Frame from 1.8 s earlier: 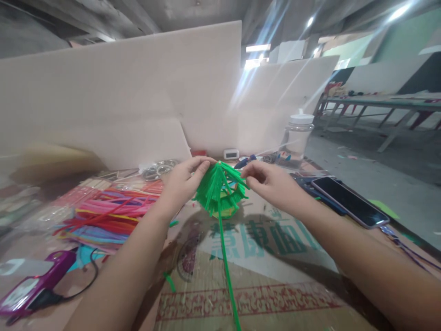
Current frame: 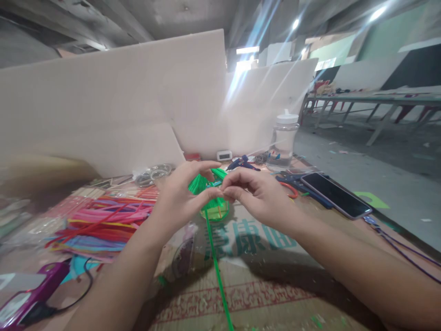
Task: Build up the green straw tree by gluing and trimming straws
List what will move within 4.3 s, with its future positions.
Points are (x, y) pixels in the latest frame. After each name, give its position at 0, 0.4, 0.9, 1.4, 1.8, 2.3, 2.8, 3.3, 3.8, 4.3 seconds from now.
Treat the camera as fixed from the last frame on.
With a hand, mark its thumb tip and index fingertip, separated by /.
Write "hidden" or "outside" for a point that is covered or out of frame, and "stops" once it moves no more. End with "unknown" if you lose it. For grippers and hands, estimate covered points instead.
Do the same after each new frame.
left hand: (222, 189)/(221, 167) (184, 160)/(187, 162) (192, 166)/(191, 169) (186, 162)/(188, 166) (182, 168)/(185, 167) (183, 165)/(190, 164) (178, 165)/(185, 165) (186, 162)/(189, 170) (207, 170)/(206, 162) (209, 171)/(208, 169)
right hand: (224, 190)/(222, 194) (264, 139)/(265, 161) (231, 171)/(223, 170) (215, 171)/(216, 176) (265, 137)/(261, 140) (233, 166)/(228, 167) (262, 157)/(254, 161) (242, 161)/(232, 162) (224, 174)/(221, 172) (220, 177)/(212, 177)

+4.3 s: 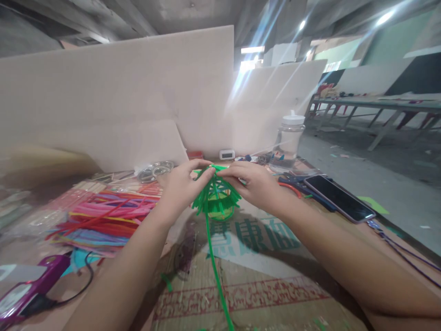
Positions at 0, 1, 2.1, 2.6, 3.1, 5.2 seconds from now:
blue hot glue gun: (243, 159) (243, 159) (243, 163) (252, 158) (261, 164) (248, 192)
left hand: (214, 169)/(213, 167) (210, 171)/(209, 158) (212, 172)/(212, 159) stops
right hand: (226, 176)/(218, 176) (243, 167)/(236, 170) (251, 168)/(253, 162) (248, 166)/(249, 169) (256, 172)/(254, 180) (235, 204)/(249, 203)

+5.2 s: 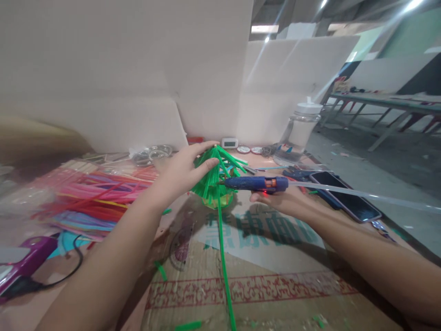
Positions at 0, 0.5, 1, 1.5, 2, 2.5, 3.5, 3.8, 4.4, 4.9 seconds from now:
green straw tree: (217, 176) (218, 176) (218, 176) (216, 176) (216, 172) (213, 171) (213, 167) (215, 169) (217, 171) (221, 172)
long green straw: (223, 257) (223, 257) (223, 257) (223, 257) (223, 257) (223, 257) (223, 257) (243, 243) (255, 250) (253, 250)
blue hot glue gun: (259, 184) (260, 184) (260, 183) (268, 168) (265, 144) (262, 147) (255, 154) stops
left hand: (217, 160)/(218, 144) (217, 160)/(219, 144) (217, 159)/(218, 144) (217, 159)/(217, 144) (207, 155)/(209, 144) (203, 156)/(207, 144) (204, 151)/(202, 144) (207, 154)/(206, 145) (211, 158)/(211, 145) (222, 164)/(218, 139)

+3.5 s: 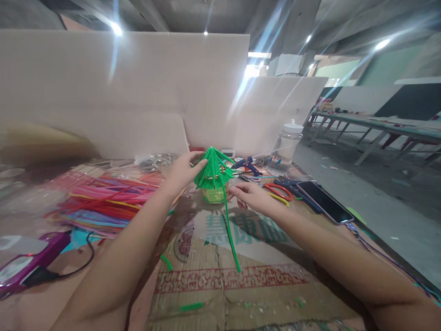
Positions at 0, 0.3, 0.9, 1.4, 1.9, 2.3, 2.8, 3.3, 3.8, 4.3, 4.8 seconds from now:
green straw tree: (214, 174) (215, 175) (218, 177) (221, 178) (223, 181) (227, 182) (223, 182) stops
long green straw: (229, 226) (238, 228) (248, 234) (247, 239) (229, 239) (227, 240) (230, 245) (226, 247) (226, 248) (228, 243) (232, 246)
left hand: (208, 161)/(205, 154) (210, 162)/(208, 155) (213, 166)/(213, 156) (222, 171)/(219, 151) (218, 172)/(220, 153) (218, 174)/(223, 156) (222, 173)/(222, 155) (223, 175)/(224, 155) (221, 173)/(221, 154) (219, 173)/(220, 152) (222, 178)/(222, 153)
right hand: (226, 189)/(228, 198) (226, 187)/(225, 197) (227, 190)/(225, 197) (222, 195)/(223, 201) (241, 189)/(249, 200) (245, 176)/(246, 175) (236, 185)/(229, 184) (233, 191)/(222, 188) (232, 187)/(237, 199) (226, 194)/(227, 206) (226, 198)/(224, 208)

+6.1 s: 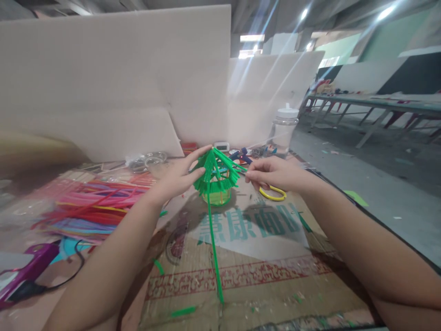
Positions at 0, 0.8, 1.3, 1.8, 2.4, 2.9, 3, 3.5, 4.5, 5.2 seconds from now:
long green straw: (213, 242) (186, 231) (187, 235) (185, 234) (184, 235) (185, 234) (185, 235) (190, 241) (192, 246) (198, 246)
yellow and red scissors: (270, 189) (270, 189) (270, 189) (270, 189) (265, 184) (282, 179) (274, 193) (270, 193) (264, 194) (272, 197)
left hand: (208, 169)/(212, 147) (203, 166)/(207, 147) (206, 166)/(206, 148) (204, 162)/(205, 150) (202, 161)/(205, 150) (201, 162)/(205, 150) (202, 162)/(205, 150) (205, 164)/(209, 152) (206, 165)/(210, 152) (203, 163)/(207, 150)
right hand: (244, 177)/(249, 186) (252, 164)/(252, 168) (250, 168)/(248, 171) (254, 168)/(253, 170) (266, 187)/(256, 176) (274, 190)/(262, 179) (269, 205)/(255, 193) (261, 201)/(257, 201) (256, 201)/(252, 201) (268, 207)/(256, 202)

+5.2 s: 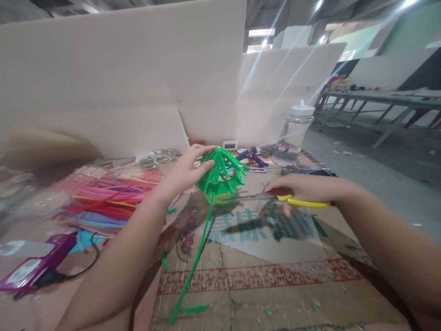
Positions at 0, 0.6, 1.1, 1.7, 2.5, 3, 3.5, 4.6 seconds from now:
yellow and red scissors: (285, 199) (275, 197) (278, 192) (277, 191) (302, 176) (302, 201) (293, 192) (286, 193)
left hand: (215, 162)/(218, 149) (210, 156)/(213, 148) (214, 164)/(213, 156) (209, 154)/(205, 154) (218, 163)/(220, 150) stops
right hand: (281, 209)/(267, 203) (281, 201)/(262, 192) (281, 195)/(267, 189) (281, 194)/(266, 187) (291, 185)/(285, 178) (294, 216)/(285, 213) (286, 204)/(280, 204) (276, 208)/(278, 203)

